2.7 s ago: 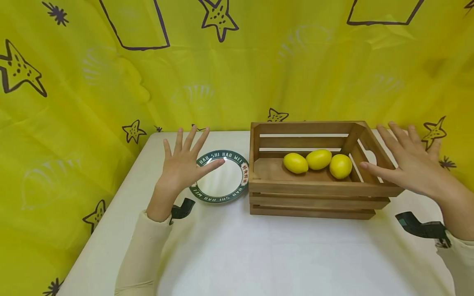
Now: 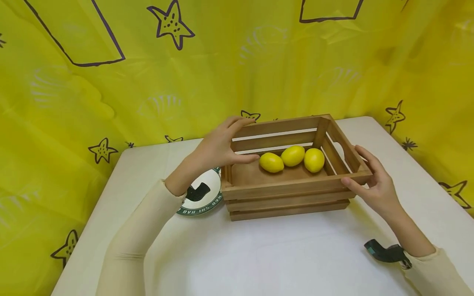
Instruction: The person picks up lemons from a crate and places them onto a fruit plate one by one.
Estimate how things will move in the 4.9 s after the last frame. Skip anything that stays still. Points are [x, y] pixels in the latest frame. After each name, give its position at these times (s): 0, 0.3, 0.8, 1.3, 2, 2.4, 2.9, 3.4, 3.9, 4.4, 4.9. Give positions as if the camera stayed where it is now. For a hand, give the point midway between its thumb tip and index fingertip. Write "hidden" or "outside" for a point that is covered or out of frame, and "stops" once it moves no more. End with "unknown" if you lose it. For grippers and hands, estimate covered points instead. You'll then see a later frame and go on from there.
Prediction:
yellow lemon: [272, 163] [272, 163] [272, 163] [272, 163] [272, 164] [273, 165] [270, 168] [266, 172] [265, 171] [269, 171] [270, 166]
left hand: [259, 140] [267, 150] [275, 155] [277, 158] [279, 164] [278, 166] [277, 170] [274, 173] [274, 174] [276, 173] [278, 171]

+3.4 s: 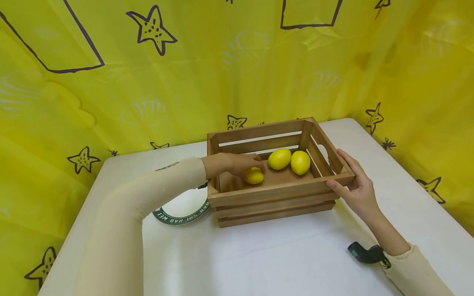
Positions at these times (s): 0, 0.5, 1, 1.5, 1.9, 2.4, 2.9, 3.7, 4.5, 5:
yellow lemon: [253, 175] [253, 175] [256, 174] [257, 170] [257, 163] [253, 157] [247, 144] [219, 137] [180, 149] [173, 157]
left hand: [261, 176] [261, 177] [263, 177] [265, 174] [267, 168] [265, 159] [257, 143] [226, 136] [188, 148] [181, 155]

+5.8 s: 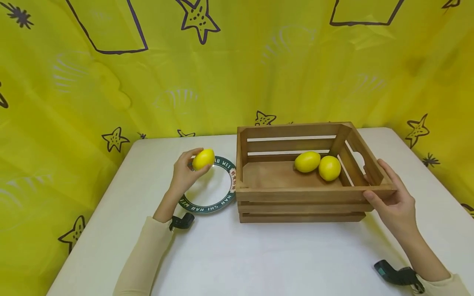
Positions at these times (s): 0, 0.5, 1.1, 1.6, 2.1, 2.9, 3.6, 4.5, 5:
left hand: [209, 158] [206, 164] [205, 163] [205, 159] [206, 154] [227, 141] [257, 119] [301, 109] [329, 117]

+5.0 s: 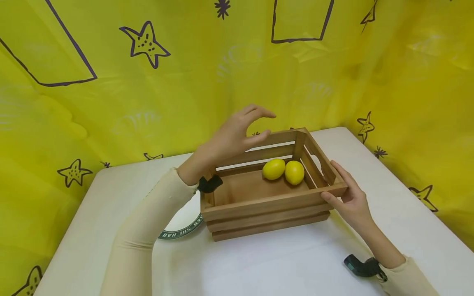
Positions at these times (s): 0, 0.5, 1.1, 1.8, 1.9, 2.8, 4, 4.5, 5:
yellow lemon: [273, 169] [273, 169] [273, 169] [275, 170] [273, 171] [265, 181] [278, 165] [278, 152] [275, 144]
left hand: [276, 125] [294, 132] [299, 150] [286, 169] [284, 171] [275, 186] [287, 169] [288, 155] [288, 148]

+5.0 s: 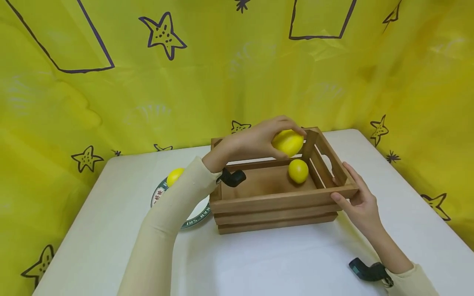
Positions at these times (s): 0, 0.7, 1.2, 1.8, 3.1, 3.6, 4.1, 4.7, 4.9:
yellow lemon: [287, 143] [263, 137] [232, 138] [195, 152] [198, 185] [199, 185] [200, 180] stops
left hand: [301, 148] [278, 142] [247, 142] [207, 156] [210, 185] [211, 184] [210, 181] [207, 178] [207, 174]

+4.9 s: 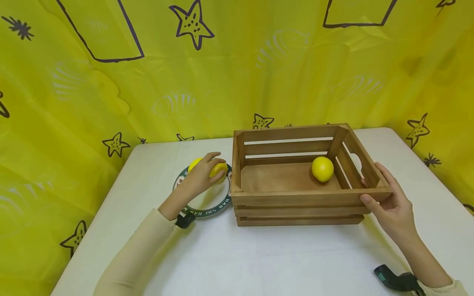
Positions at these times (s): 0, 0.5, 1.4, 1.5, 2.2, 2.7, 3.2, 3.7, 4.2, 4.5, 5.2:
yellow lemon: [322, 169] [322, 169] [322, 169] [322, 169] [322, 169] [322, 169] [322, 169] [324, 172] [319, 172] [315, 174] [312, 175]
left hand: [229, 167] [229, 154] [266, 125] [271, 121] [315, 113] [337, 129] [344, 149] [337, 174] [331, 174] [328, 176] [322, 179]

